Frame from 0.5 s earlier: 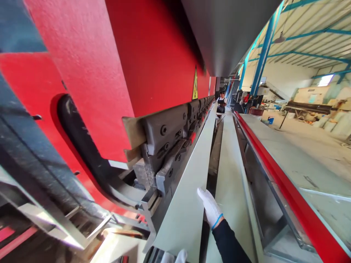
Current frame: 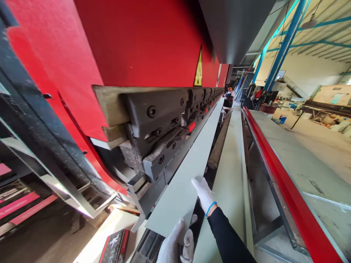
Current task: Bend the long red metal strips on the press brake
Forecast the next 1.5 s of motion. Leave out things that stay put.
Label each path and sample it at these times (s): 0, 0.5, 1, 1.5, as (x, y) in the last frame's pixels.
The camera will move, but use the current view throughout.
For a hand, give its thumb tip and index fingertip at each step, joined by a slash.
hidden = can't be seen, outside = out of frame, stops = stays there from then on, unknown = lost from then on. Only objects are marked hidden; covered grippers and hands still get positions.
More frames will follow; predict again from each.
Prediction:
left hand: (186, 222)/(195, 226) (189, 215)/(185, 231) (191, 215)/(186, 231) (191, 213)/(184, 229)
right hand: (194, 178)/(194, 175) (190, 209)/(188, 209) stops

